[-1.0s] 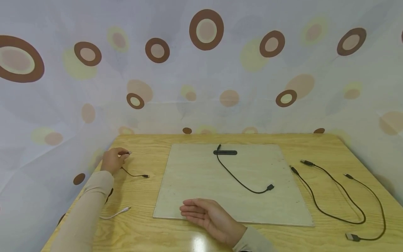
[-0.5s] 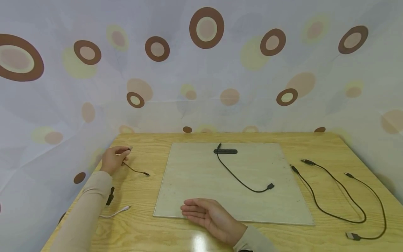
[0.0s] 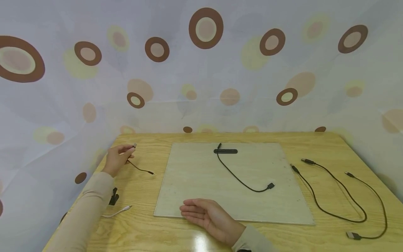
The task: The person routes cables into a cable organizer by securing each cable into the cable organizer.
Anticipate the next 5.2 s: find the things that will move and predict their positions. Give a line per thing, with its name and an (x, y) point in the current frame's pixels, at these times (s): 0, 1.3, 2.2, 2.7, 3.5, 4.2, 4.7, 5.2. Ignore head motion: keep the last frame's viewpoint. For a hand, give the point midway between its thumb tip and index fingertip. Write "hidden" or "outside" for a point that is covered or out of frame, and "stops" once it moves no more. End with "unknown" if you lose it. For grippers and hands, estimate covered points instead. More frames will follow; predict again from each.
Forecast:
short black USB cable: (133, 165) (153, 169) (163, 173) (163, 173) (166, 178) (184, 179) (197, 176) (208, 179)
left hand: (141, 147) (165, 146) (176, 149) (177, 151) (178, 156) (182, 156) (189, 158) (200, 159)
right hand: (194, 198) (191, 192) (191, 186) (190, 187) (194, 190) (212, 184) (226, 182) (238, 184)

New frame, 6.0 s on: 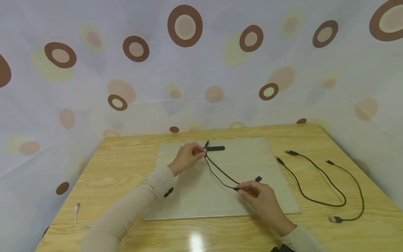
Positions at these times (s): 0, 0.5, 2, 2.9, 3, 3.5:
short black USB cable: (215, 176) (217, 167) (215, 159) stops
left hand: (210, 152) (214, 145) stops
right hand: (240, 187) (241, 182) (232, 175) (232, 171) (234, 170) (240, 169)

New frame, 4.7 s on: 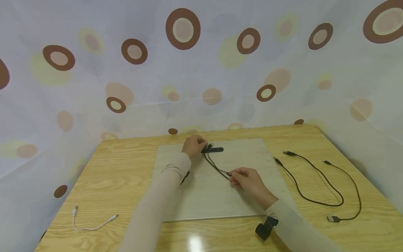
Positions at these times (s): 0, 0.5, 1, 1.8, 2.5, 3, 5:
left hand: (211, 142) (211, 142) (200, 140) (172, 151) (148, 158) (117, 163) (83, 214)
right hand: (235, 172) (232, 174) (226, 178) (217, 183) (198, 193) (188, 198) (172, 208)

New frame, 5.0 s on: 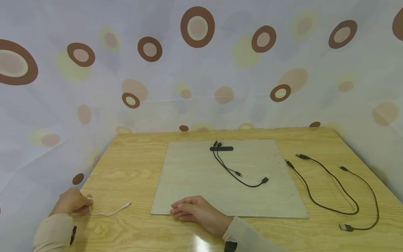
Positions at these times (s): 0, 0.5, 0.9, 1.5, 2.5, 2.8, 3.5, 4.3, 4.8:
short white USB cable: (103, 214) (107, 209) (112, 205) (119, 205) (123, 210) (125, 210) (126, 213) (142, 203) (152, 200)
left hand: (98, 201) (103, 199) (108, 197) (114, 196) (126, 197) (128, 198) (130, 198) (137, 185) (150, 177)
right hand: (180, 203) (177, 202) (167, 202) (165, 193) (168, 187) (167, 187) (154, 195) (171, 196) (182, 195)

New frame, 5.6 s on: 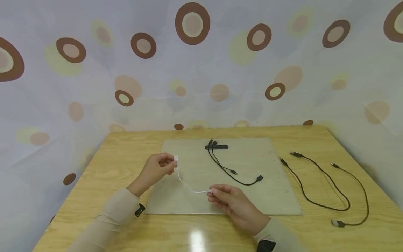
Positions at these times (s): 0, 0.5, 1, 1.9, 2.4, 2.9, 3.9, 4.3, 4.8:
short white USB cable: (186, 186) (201, 179) (214, 173) (222, 161) (223, 159) (222, 160) stops
left hand: (182, 162) (197, 154) (211, 142) (221, 135) (221, 138) (219, 139) (221, 140) (221, 144) (221, 145)
right hand: (215, 188) (229, 184) (238, 181) (243, 170) (243, 166) (240, 166) stops

